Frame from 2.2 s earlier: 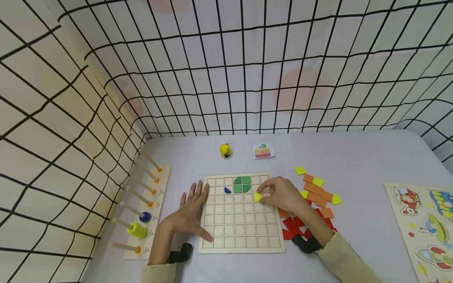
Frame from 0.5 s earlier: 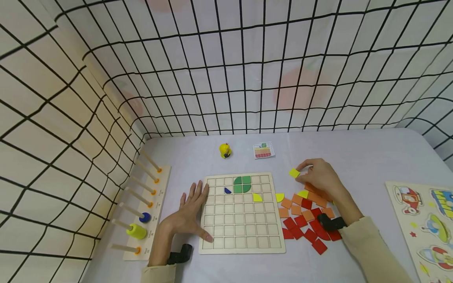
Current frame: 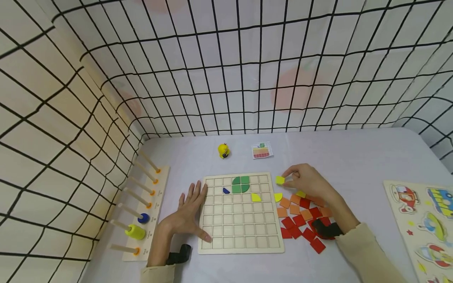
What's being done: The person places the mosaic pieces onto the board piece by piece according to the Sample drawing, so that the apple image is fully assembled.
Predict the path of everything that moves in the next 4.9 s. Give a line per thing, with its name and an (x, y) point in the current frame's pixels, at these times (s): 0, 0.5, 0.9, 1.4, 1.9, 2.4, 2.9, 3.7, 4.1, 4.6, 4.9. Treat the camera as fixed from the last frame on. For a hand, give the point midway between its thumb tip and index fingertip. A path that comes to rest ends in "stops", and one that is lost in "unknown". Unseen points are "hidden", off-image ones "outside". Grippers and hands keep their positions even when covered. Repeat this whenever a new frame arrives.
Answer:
yellow mosaic tile: (280, 180) (249, 197) stops
right hand: (284, 181) (253, 197) (250, 197) (277, 188) (305, 194) (304, 195) (307, 198) (302, 196) (304, 191) stops

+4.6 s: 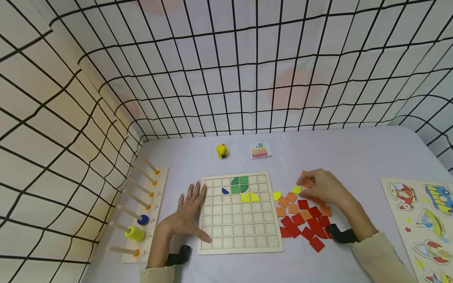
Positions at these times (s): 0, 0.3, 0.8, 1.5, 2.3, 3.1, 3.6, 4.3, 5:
yellow mosaic tile: (297, 189) (296, 186) (244, 196) (237, 198) stops
yellow mosaic tile: (277, 196) (277, 196) (277, 196) (277, 196) (277, 196) (277, 196) (278, 196) (278, 189) (284, 184)
right hand: (301, 190) (300, 187) (249, 196) (241, 197) (241, 197) (289, 190) (280, 197) (280, 189) (288, 185)

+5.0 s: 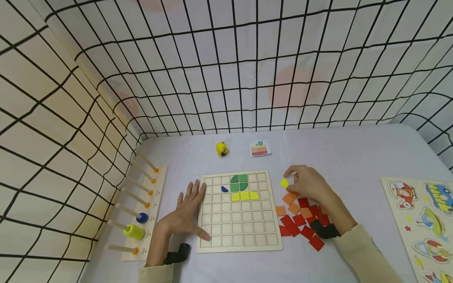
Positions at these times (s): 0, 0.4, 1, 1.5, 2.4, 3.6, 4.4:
yellow mosaic tile: (284, 183) (284, 184) (278, 183) (229, 195) (225, 197) stops
right hand: (288, 183) (285, 184) (277, 184) (230, 197) (226, 198) (308, 174) (316, 178)

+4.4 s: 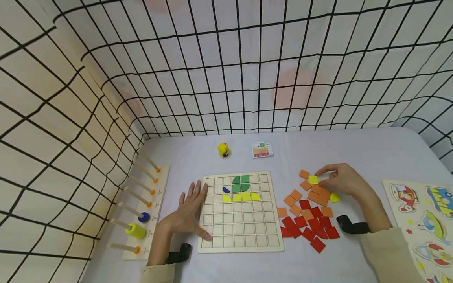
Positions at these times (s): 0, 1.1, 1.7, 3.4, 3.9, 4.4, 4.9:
yellow mosaic tile: (314, 180) (314, 176) (258, 182) (218, 199) stops
right hand: (318, 180) (318, 177) (263, 182) (222, 198) (258, 184) (314, 181) (339, 195)

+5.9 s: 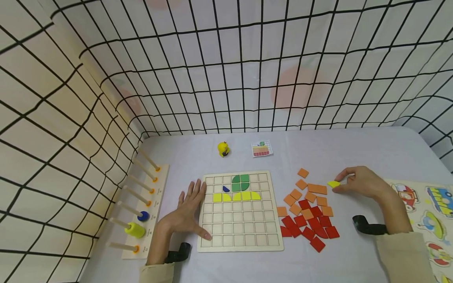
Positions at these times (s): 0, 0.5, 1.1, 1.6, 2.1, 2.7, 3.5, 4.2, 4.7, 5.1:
yellow mosaic tile: (333, 184) (326, 181) (324, 178) (314, 172) (231, 191) (209, 198) stops
right hand: (336, 185) (330, 181) (329, 177) (318, 173) (236, 191) (215, 198) (212, 199) (280, 178) (308, 175) (305, 175)

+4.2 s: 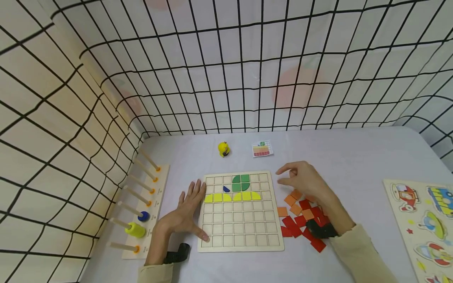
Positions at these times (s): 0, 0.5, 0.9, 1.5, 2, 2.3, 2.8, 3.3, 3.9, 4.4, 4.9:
orange square tile: (304, 173) (304, 173) (301, 175) (269, 187) (260, 205) stops
orange square tile: (301, 185) (301, 185) (301, 185) (301, 185) (301, 185) (301, 185) (301, 185) (299, 185) (297, 184) (295, 183) (250, 204)
right hand: (280, 178) (309, 175) (306, 175) (274, 188) (265, 205) (264, 205) (262, 204) (285, 183) (301, 183) (299, 184) (254, 204)

